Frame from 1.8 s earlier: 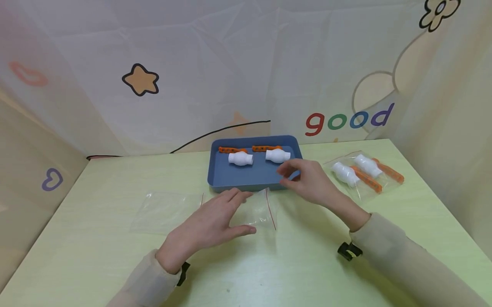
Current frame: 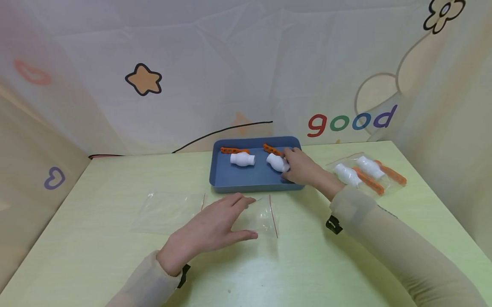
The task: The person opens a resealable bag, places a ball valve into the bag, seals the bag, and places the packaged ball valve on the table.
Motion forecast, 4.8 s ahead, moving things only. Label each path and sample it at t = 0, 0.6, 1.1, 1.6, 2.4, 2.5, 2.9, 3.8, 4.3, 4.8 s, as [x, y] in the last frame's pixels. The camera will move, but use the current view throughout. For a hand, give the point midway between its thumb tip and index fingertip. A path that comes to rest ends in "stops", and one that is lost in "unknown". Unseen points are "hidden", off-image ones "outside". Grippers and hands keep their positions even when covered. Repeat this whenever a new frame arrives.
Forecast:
clear resealable bag with red strip: [248, 217] [247, 218] [246, 218] [244, 214] [240, 201] [240, 200] [236, 198] [240, 203] [243, 207] [247, 209]
white ball valve with orange handle: [278, 161] [278, 163] [277, 162] [282, 160] [300, 168] [302, 167] [299, 177] [290, 192] [286, 197] [279, 202]
left hand: [258, 213] [257, 214] [255, 214] [253, 209] [248, 196] [248, 195] [246, 192] [248, 200] [251, 204] [257, 205]
right hand: [281, 166] [282, 168] [285, 164] [289, 160] [309, 169] [311, 170] [311, 177] [304, 191] [298, 196] [291, 202]

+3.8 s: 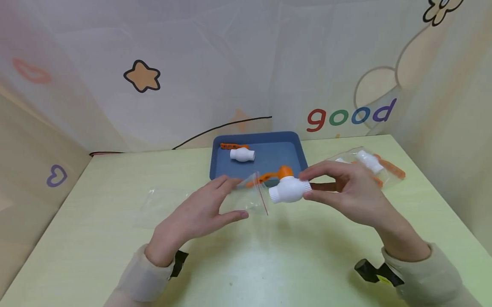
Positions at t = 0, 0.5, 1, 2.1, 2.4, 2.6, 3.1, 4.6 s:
clear resealable bag with red strip: [240, 199] [243, 203] [246, 204] [250, 210] [250, 210] [251, 211] [251, 208] [255, 204]
white ball valve with orange handle: [288, 187] [284, 192] [276, 197] [265, 206] [263, 208] [262, 209] [259, 205] [261, 200]
left hand: [248, 195] [251, 200] [256, 201] [262, 206] [263, 206] [263, 207] [260, 204] [263, 197]
right hand: [302, 186] [297, 191] [290, 197] [279, 205] [277, 207] [276, 208] [276, 200] [277, 197]

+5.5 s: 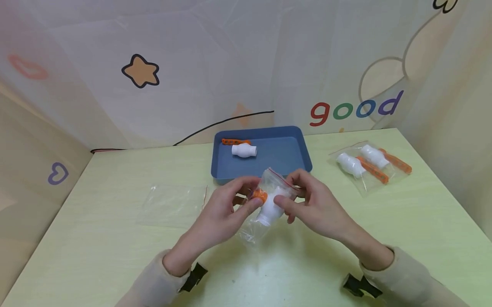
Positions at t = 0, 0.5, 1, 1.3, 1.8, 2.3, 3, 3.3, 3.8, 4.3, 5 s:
clear resealable bag with red strip: [264, 208] [272, 210] [272, 216] [272, 215] [271, 213] [266, 206] [270, 199] [273, 200] [265, 202] [273, 204] [269, 208]
white ball valve with orange handle: [271, 205] [279, 207] [277, 215] [275, 214] [274, 212] [269, 205] [271, 198] [273, 199] [266, 202] [272, 202] [269, 207]
left hand: [265, 190] [268, 193] [262, 188] [261, 188] [259, 190] [252, 184] [253, 181] [258, 185] [254, 185] [261, 187] [261, 189]
right hand: [279, 192] [283, 182] [279, 191] [278, 193] [278, 193] [284, 185] [285, 182] [286, 181] [284, 182] [286, 182] [282, 188]

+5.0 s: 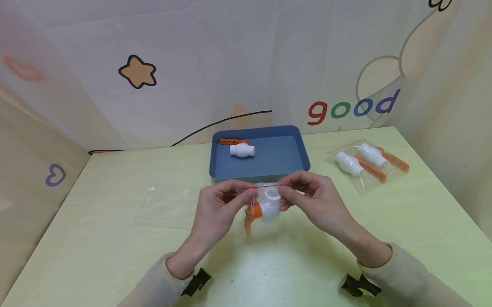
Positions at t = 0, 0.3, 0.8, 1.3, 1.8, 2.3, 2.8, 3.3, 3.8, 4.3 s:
clear resealable bag with red strip: [267, 207] [271, 208] [268, 213] [273, 217] [269, 218] [270, 219] [272, 219] [265, 217] stops
white ball valve with orange handle: [267, 206] [270, 207] [268, 211] [273, 215] [270, 217] [271, 217] [273, 217] [266, 215] [270, 215] [265, 217]
left hand: [259, 189] [259, 191] [259, 192] [264, 194] [264, 197] [267, 199] [268, 201] [263, 198] [265, 201] [260, 195]
right hand: [280, 187] [281, 187] [278, 191] [279, 193] [277, 196] [274, 199] [273, 201] [274, 197] [277, 199] [277, 191]

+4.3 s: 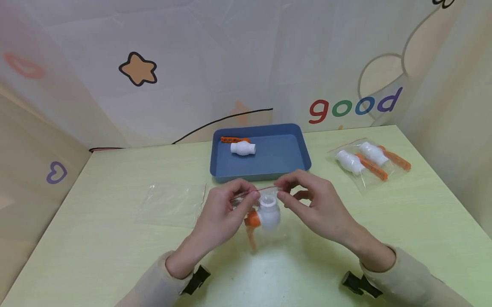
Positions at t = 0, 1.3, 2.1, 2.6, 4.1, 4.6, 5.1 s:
clear resealable bag with red strip: [265, 217] [272, 206] [277, 208] [285, 210] [369, 212] [388, 207] [400, 200]
white ball valve with orange handle: [266, 216] [272, 201] [277, 204] [286, 206] [369, 206] [389, 200] [402, 194]
left hand: [261, 194] [253, 186] [261, 190] [264, 192] [249, 200] [243, 200] [241, 201]
right hand: [278, 190] [267, 202] [273, 203] [281, 205] [361, 205] [381, 204] [394, 201]

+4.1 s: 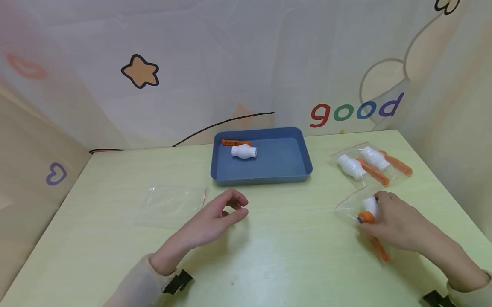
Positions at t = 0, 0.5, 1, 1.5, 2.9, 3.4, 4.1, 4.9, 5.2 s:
clear resealable bag with red strip: [371, 217] [390, 212] [403, 205] [405, 199] [412, 205] stops
white ball valve with orange handle: [371, 211] [392, 205] [404, 199] [407, 193] [411, 198] stops
left hand: [250, 203] [244, 204] [243, 205] [240, 207] [233, 201] [225, 199] [201, 206] [199, 202] [201, 201]
right hand: [362, 209] [383, 209] [396, 205] [398, 198] [327, 190] [317, 194] [316, 197] stops

